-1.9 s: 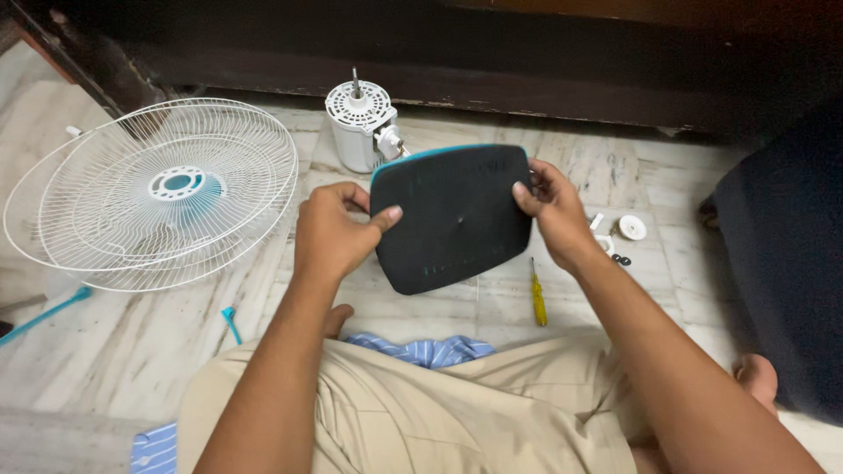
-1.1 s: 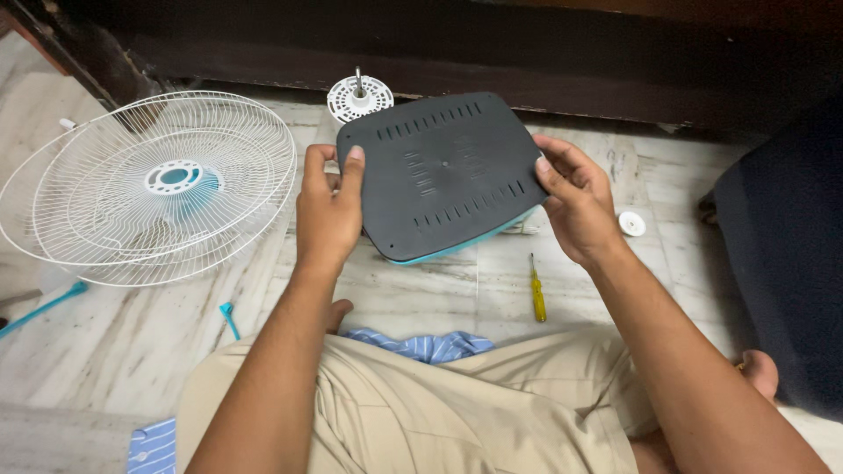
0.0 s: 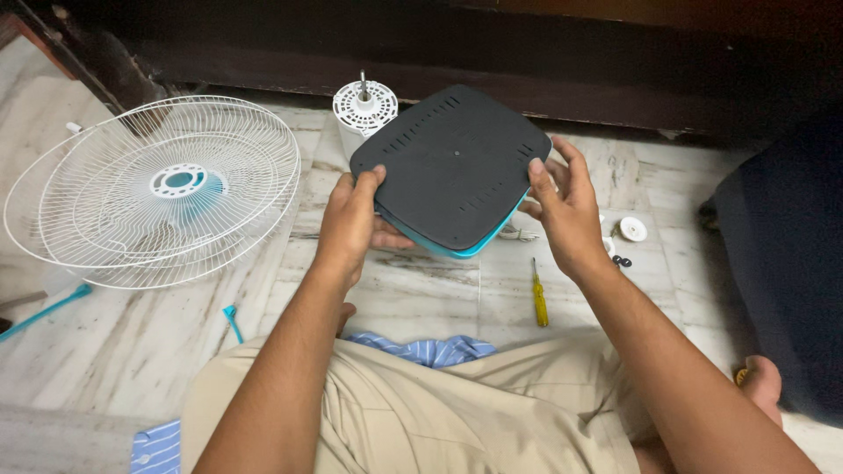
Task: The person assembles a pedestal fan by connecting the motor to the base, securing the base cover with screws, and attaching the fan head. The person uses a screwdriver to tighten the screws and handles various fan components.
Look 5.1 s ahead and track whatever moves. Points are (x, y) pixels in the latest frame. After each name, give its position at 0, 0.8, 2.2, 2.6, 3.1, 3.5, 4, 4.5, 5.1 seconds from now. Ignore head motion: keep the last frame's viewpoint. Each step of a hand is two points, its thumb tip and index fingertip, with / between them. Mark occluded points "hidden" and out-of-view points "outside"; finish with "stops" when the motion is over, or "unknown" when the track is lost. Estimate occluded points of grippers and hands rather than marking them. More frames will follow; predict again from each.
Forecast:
teal fan base with black cover: (452, 167) (455, 167) (461, 165) (453, 164) (452, 172) (453, 191) (466, 208) (464, 228) (445, 256)
left hand: (377, 165)/(388, 177) (422, 187)/(362, 136) (408, 174)/(380, 131) (391, 169)/(377, 135) (383, 175)/(372, 141) (393, 178)/(378, 151) (411, 200)/(395, 164) (420, 190)/(389, 192) (435, 189)/(409, 190)
right hand: (536, 162)/(552, 140) (535, 175)/(548, 148) (492, 206)/(523, 155) (507, 191)/(537, 164) (525, 175)/(548, 137) (556, 159)/(540, 169) (551, 178)/(534, 179) (540, 184)/(527, 182) (496, 209)/(491, 194)

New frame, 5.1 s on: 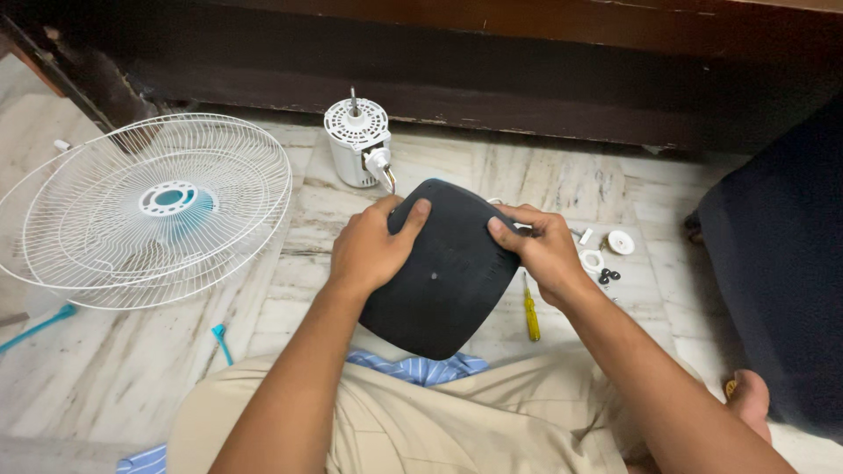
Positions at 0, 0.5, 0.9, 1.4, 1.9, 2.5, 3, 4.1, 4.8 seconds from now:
teal fan base with black cover: (437, 270) (441, 263) (465, 210) (464, 173) (465, 181) (473, 206) (448, 161) (449, 179) (442, 172)
black rubber foot with screw: (615, 275) (615, 275) (615, 275) (615, 275) (608, 268) (598, 233) (570, 136) (406, 216) (408, 208)
left hand: (428, 204)/(402, 205) (437, 186)/(413, 201) (407, 204)/(398, 197) (396, 172)/(398, 174) (371, 145)/(394, 138) (384, 155)/(403, 151) (396, 169)/(374, 136) (372, 172)/(405, 194) (369, 171)/(403, 188)
right hand: (488, 223)/(483, 209) (489, 215)/(483, 205) (564, 167)/(536, 185) (643, 269)/(635, 265) (611, 277)/(617, 279) (620, 229)/(625, 231) (596, 162)/(601, 147) (442, 250)/(434, 237) (454, 243)/(446, 236)

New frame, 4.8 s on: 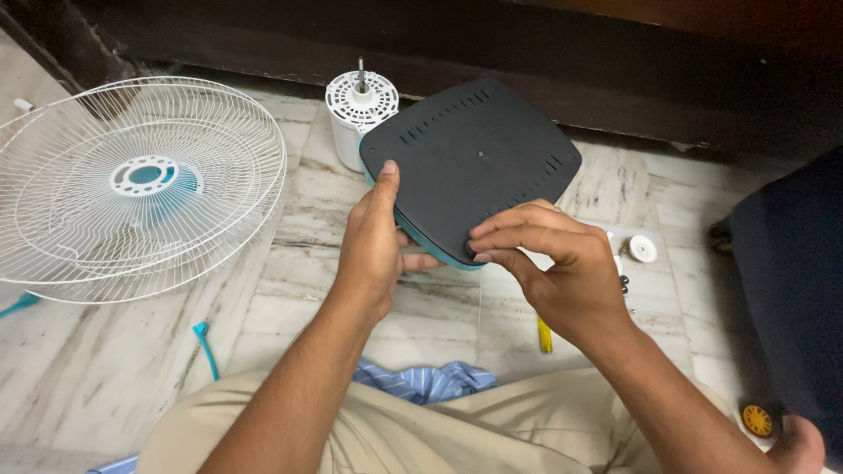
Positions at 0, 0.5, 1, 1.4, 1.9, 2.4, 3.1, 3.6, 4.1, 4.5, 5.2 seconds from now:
teal fan base with black cover: (472, 167) (471, 167) (465, 163) (461, 157) (459, 147) (468, 149) (457, 139) (451, 144) (451, 157) (445, 156) (443, 155)
yellow screwdriver: (544, 333) (544, 333) (544, 333) (544, 333) (544, 333) (544, 333) (544, 333) (565, 245) (596, 111) (524, 122) (495, 137)
black rubber foot with screw: (472, 248) (471, 243) (468, 244) (468, 235) (469, 220) (473, 224) (461, 201) (448, 197) (448, 211) (454, 212) (456, 213)
left hand: (387, 164)/(422, 182) (387, 164)/(423, 181) (380, 164)/(422, 181) (374, 162)/(422, 177) (415, 166)/(425, 182) (441, 178)/(439, 186) (435, 176)/(440, 189) (424, 176)/(426, 189) (427, 187)/(419, 182) stops
right hand: (484, 254)/(476, 247) (482, 246)/(477, 236) (478, 252)/(474, 242) (465, 273)/(465, 233) (464, 243)/(468, 219) (471, 243)/(477, 219) (572, 229)/(584, 229) (553, 280)/(561, 269) (573, 115)/(570, 114) (496, 137)/(547, 48) (467, 156)/(505, 66)

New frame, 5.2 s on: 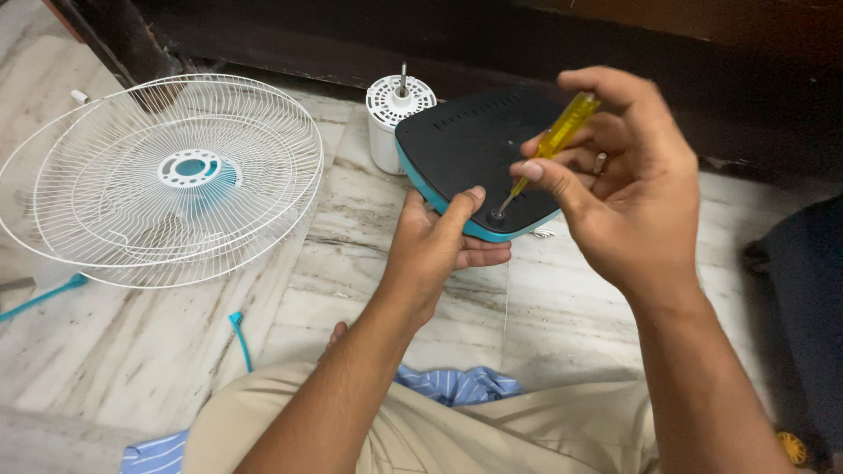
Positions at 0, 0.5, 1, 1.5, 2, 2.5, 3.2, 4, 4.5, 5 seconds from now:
teal fan base with black cover: (489, 158) (492, 159) (496, 159) stops
yellow screwdriver: (553, 142) (561, 142) (559, 144) (558, 152) (559, 156) (553, 158) (553, 157) (558, 160) (553, 164) (556, 167)
black rubber foot with screw: (497, 216) (499, 217) (504, 220) (506, 227) stops
left hand: (476, 189)/(466, 186) (478, 190)/(470, 187) (482, 191)/(473, 190) (488, 194)/(477, 188) stops
right hand: (522, 159)/(571, 72) (525, 160)/(574, 74) (543, 146)/(574, 86) (550, 132)/(586, 92) (561, 132)/(568, 99) (547, 150)/(554, 92) (560, 155)/(555, 95) (562, 156)/(565, 102) (519, 167)/(537, 94) (533, 168)/(550, 107)

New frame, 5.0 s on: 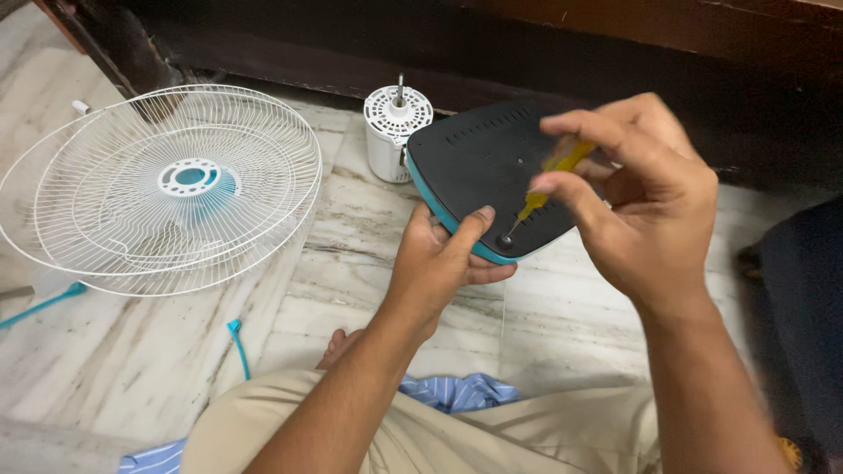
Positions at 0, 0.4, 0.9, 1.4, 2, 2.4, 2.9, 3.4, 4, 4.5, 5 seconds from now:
yellow screwdriver: (548, 182) (541, 179) (547, 184) (533, 183) (537, 185) (542, 188) (527, 185) (534, 189) (522, 193) (521, 197) (543, 192)
black rubber foot with screw: (504, 242) (497, 235) (506, 243) (502, 244) (496, 242) (491, 239) (493, 242) (487, 241) (489, 245) (489, 248) (478, 230)
left hand: (487, 208)/(477, 200) (479, 205)/(471, 201) (487, 209)/(480, 201) (482, 213)/(475, 207) (479, 210)/(474, 206) (474, 208)/(470, 202) (477, 209)/(473, 203) (469, 210)/(464, 204) (472, 213)/(468, 205) (468, 213)/(468, 203) (459, 200)/(459, 201)
right hand: (528, 180)/(543, 122) (542, 173)/(541, 127) (522, 183)/(534, 130) (529, 186)/(527, 143) (527, 181)/(526, 137) (514, 184)/(544, 139) (525, 191)/(510, 144) (507, 205)/(525, 158) (520, 190)/(511, 152) (506, 199)/(510, 166) (524, 197)/(556, 157)

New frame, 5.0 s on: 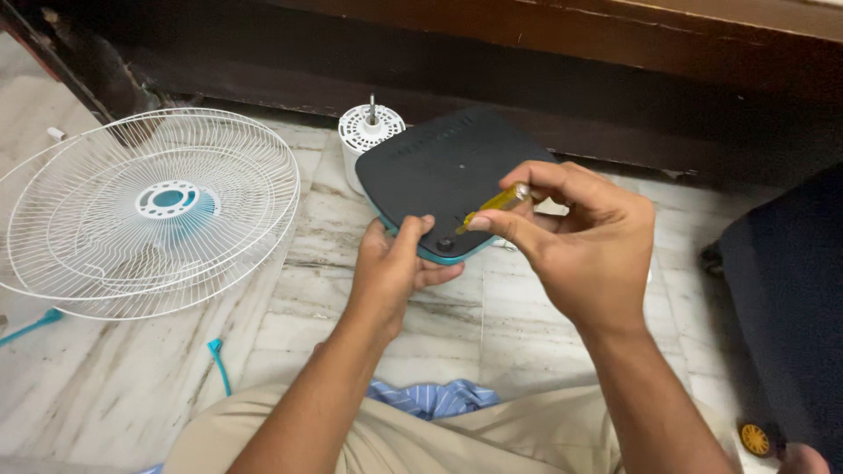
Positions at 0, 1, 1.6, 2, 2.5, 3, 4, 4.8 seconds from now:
teal fan base with black cover: (452, 178) (504, 248) (506, 268) (519, 255) (508, 250) (518, 267) (518, 277) (514, 281)
yellow screwdriver: (493, 207) hidden (650, 280) (635, 239) (570, 233) (555, 253) (547, 241) (541, 246)
black rubber foot with screw: (445, 244) (432, 310) (453, 318) (467, 324) (477, 325) (481, 339) (482, 346) (470, 343)
small silver screw: hidden (629, 325) hidden hidden hidden (505, 231) (496, 229) hidden
left hand: (424, 216)/(426, 217) (448, 233)/(440, 217) (464, 264)/(454, 239) (476, 241)/(461, 233) (472, 241)/(451, 207) (488, 265)/(473, 212) (493, 274)/(483, 218) (494, 277)/(489, 218)
right hand: (476, 211)/(502, 174) (633, 327)/(641, 324) (638, 297)/(654, 297) (588, 228)/(602, 229) (524, 221)/(516, 217) (510, 237)/(512, 231) (499, 234)/(504, 228) (502, 232)/(509, 240)

